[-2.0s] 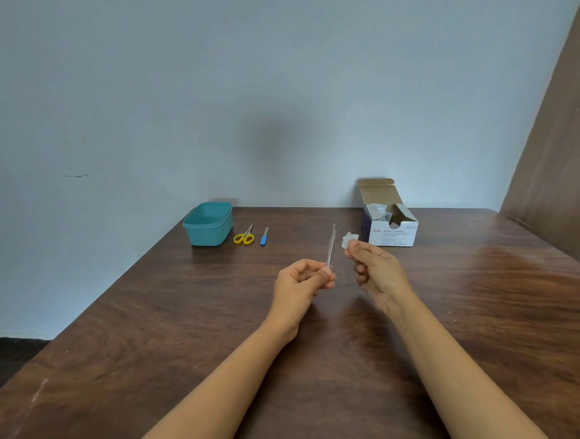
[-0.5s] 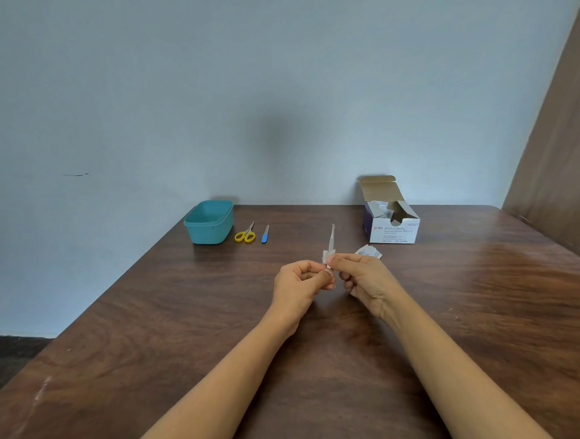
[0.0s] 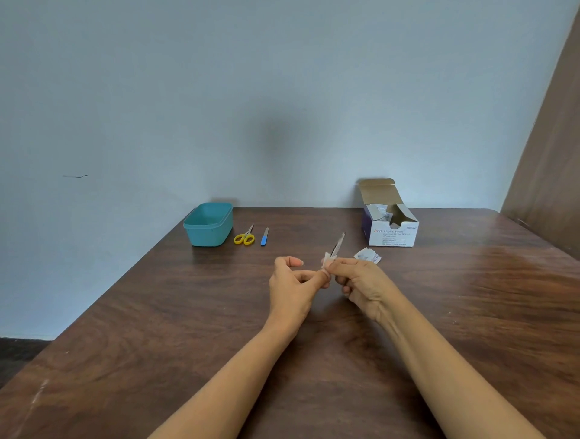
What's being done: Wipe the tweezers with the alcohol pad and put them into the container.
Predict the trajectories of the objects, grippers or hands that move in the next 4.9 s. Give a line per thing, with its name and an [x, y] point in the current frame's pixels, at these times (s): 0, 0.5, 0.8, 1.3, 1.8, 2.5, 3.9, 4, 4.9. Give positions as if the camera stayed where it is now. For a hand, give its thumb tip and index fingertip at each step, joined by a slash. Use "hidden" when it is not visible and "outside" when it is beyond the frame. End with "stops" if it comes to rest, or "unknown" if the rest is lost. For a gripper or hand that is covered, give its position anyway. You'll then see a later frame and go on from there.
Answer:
metal tweezers: [334, 252] [334, 248] [326, 257] [313, 259] [309, 256] [313, 255] [340, 242] [341, 241] [342, 250]
white alcohol pad: [327, 261] [328, 259] [321, 271] [314, 277] [311, 279] [316, 264] [333, 243] [334, 243] [358, 235]
left hand: [327, 269]/[310, 267] [331, 266]/[316, 262] [309, 248]/[322, 257] [314, 253]/[322, 255] [309, 252]/[311, 251] [313, 250]/[316, 255] [328, 264]/[330, 264] stops
right hand: [323, 266]/[318, 265] [326, 258]/[322, 264] [317, 279]/[314, 278] [311, 280]/[307, 284] [307, 280]/[314, 286] [312, 264]/[313, 272] [333, 244]/[328, 242] [333, 245]/[328, 243] [354, 237]/[355, 236]

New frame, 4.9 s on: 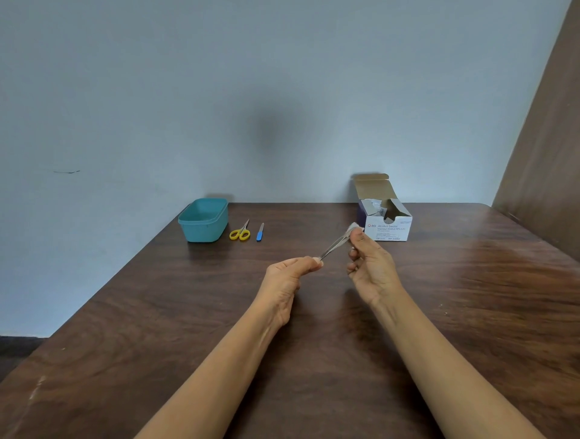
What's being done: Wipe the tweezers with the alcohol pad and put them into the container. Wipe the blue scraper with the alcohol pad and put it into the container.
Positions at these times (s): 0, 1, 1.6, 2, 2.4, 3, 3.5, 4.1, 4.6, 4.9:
metal tweezers: [336, 244] [198, 201] hidden hidden hidden hidden hidden hidden hidden hidden
white alcohol pad: [353, 230] [281, 227] [274, 223] [273, 225] [283, 217] [296, 217] [305, 219] [331, 250] stops
blue-handled metal scraper: [260, 234] [260, 234] [260, 234] [260, 234] [260, 234] [271, 225] [281, 216] [312, 259] [316, 262] [317, 263]
left hand: [320, 260]/[324, 262] [187, 202]/[190, 207] [185, 209]/[187, 209] [193, 209]/[193, 207] [231, 188]/[225, 186] [258, 222]/[253, 220] [275, 226]/[273, 230] [301, 274]/[302, 277] [305, 276]/[306, 276] [307, 275]/[307, 275]
right hand: [348, 232]/[350, 231] [280, 225]/[281, 226] [272, 219]/[276, 219] [272, 221]/[275, 222] [282, 214]/[285, 213] [294, 216]/[298, 217] [301, 221]/[304, 220] [329, 253]/[328, 251] [329, 255]/[324, 253] [330, 253]/[327, 248]

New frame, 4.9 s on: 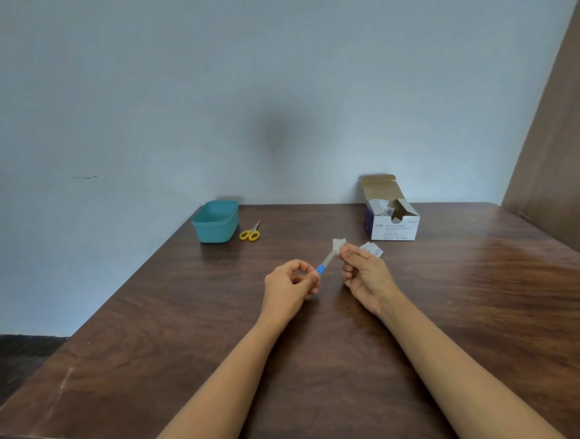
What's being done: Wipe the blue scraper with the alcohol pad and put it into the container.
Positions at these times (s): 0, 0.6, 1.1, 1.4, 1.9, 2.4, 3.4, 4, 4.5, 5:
white alcohol pad: [339, 245] [344, 249] [345, 248] [339, 246] [345, 247] [326, 252] [336, 256] [334, 253] [331, 253] [337, 249]
blue-handled metal scraper: [326, 262] [331, 265] [332, 265] [328, 263] [336, 265] [327, 255] [338, 259] [335, 257] stops
left hand: [316, 274]/[316, 273] [321, 274]/[322, 276] [322, 274]/[322, 275] [320, 273]/[320, 275] [328, 277]/[328, 279] [320, 269]/[320, 270] [331, 274]/[331, 276] [329, 271]/[327, 274] [327, 270]/[327, 272] [328, 269]/[328, 269]
right hand: [338, 252]/[336, 247] [344, 248]/[338, 249] [346, 246]/[340, 256] [340, 247]/[336, 249] [346, 244]/[341, 256] [325, 255]/[324, 257] [335, 253]/[331, 255] [333, 251]/[330, 254] [329, 250]/[328, 253] [337, 247]/[335, 246]

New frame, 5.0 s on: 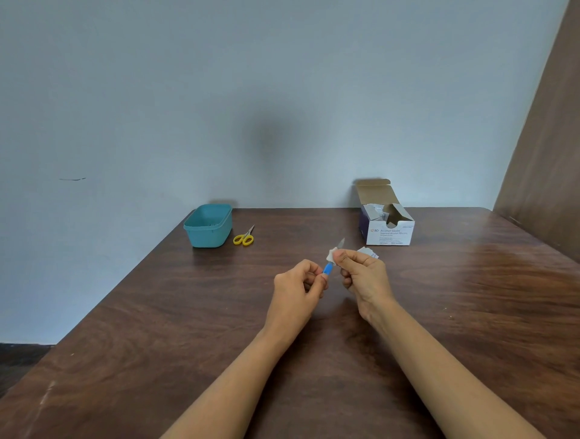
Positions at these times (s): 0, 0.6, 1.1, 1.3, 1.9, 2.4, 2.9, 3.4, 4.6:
white alcohol pad: [333, 255] [333, 257] [330, 259] [330, 260] [343, 250] [363, 245] [332, 253] [325, 259] [320, 262]
blue-handled metal scraper: [333, 261] [332, 265] [330, 265] [331, 265] [337, 266] [344, 272] [318, 248] [320, 250] [321, 259]
left hand: [323, 275]/[324, 276] [326, 277]/[326, 281] [323, 278]/[322, 281] [324, 279]/[323, 282] [330, 277]/[329, 282] [334, 283]/[333, 288] [317, 264]/[318, 265] [317, 265]/[318, 267] [328, 275]/[309, 265]
right hand: [332, 253]/[331, 252] [332, 255]/[329, 256] [326, 256]/[325, 263] [327, 255]/[327, 263] [342, 247]/[338, 253] [361, 239]/[358, 245] [333, 252]/[329, 251] [325, 257]/[323, 257] [317, 254]/[315, 276]

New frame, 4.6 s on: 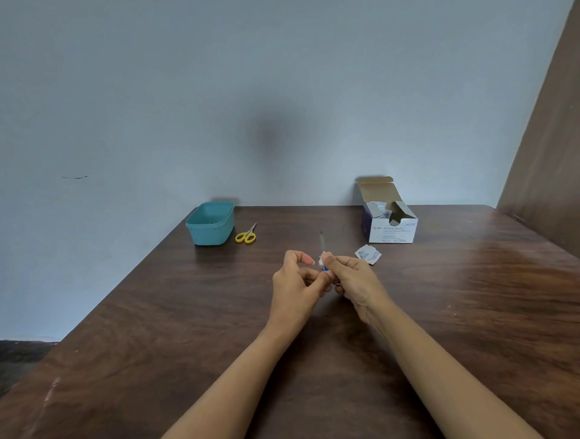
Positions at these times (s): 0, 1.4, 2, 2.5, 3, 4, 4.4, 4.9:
white alcohol pad: [323, 260] [314, 278] [311, 274] [314, 277] [313, 276] [312, 277] [309, 281] [312, 276]
blue-handled metal scraper: [324, 256] [312, 268] [313, 273] [313, 269] [314, 271] [314, 271] [303, 264] [301, 260]
left hand: [330, 273]/[311, 262] [305, 254]/[315, 256] [309, 256]/[316, 258] [311, 255]/[318, 258] [311, 255]/[318, 260] [311, 255]/[318, 260] [299, 249]/[304, 251] [296, 246]/[304, 248]
right hand: [320, 252]/[318, 274] [310, 280]/[307, 286] [307, 274]/[303, 282] [310, 272]/[308, 282] [309, 270]/[307, 279] [308, 270]/[305, 279] [305, 283]/[303, 286] [308, 271]/[306, 284]

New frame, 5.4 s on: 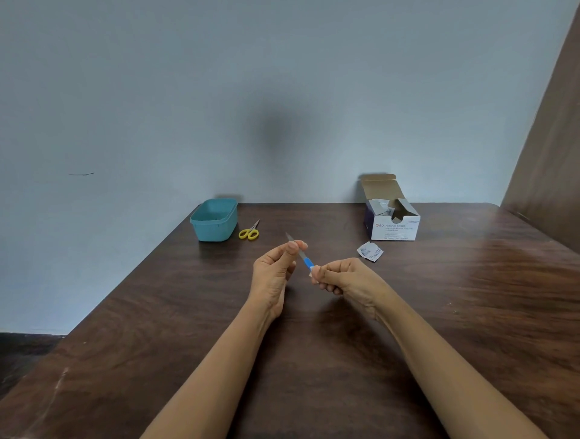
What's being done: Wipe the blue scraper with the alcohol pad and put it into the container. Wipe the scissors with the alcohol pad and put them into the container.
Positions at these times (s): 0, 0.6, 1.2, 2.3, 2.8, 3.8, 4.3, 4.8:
white alcohol pad: [314, 273] [314, 275] [318, 257] [289, 223] [282, 220] [297, 215] [306, 220] [316, 248]
blue-handled metal scraper: [304, 257] [309, 258] [311, 259] [210, 198] hidden hidden hidden hidden
yellow-handled scissors: [250, 232] [250, 232] [250, 232] [250, 232] [250, 232] hidden hidden [301, 238]
left hand: [299, 244]/[306, 245] [306, 245]/[311, 247] [304, 244]/[309, 244] [208, 173]/[204, 183] [205, 209]/[202, 206] [255, 233]/[253, 225] [263, 243]/[264, 238] [289, 242]/[290, 239]
right hand: [308, 269]/[308, 281] [308, 267]/[307, 275] [315, 255]/[311, 262] [286, 220]/[287, 224] [282, 215]/[282, 220] [297, 214]/[296, 215] [304, 218]/[303, 219] [316, 245]/[312, 248]

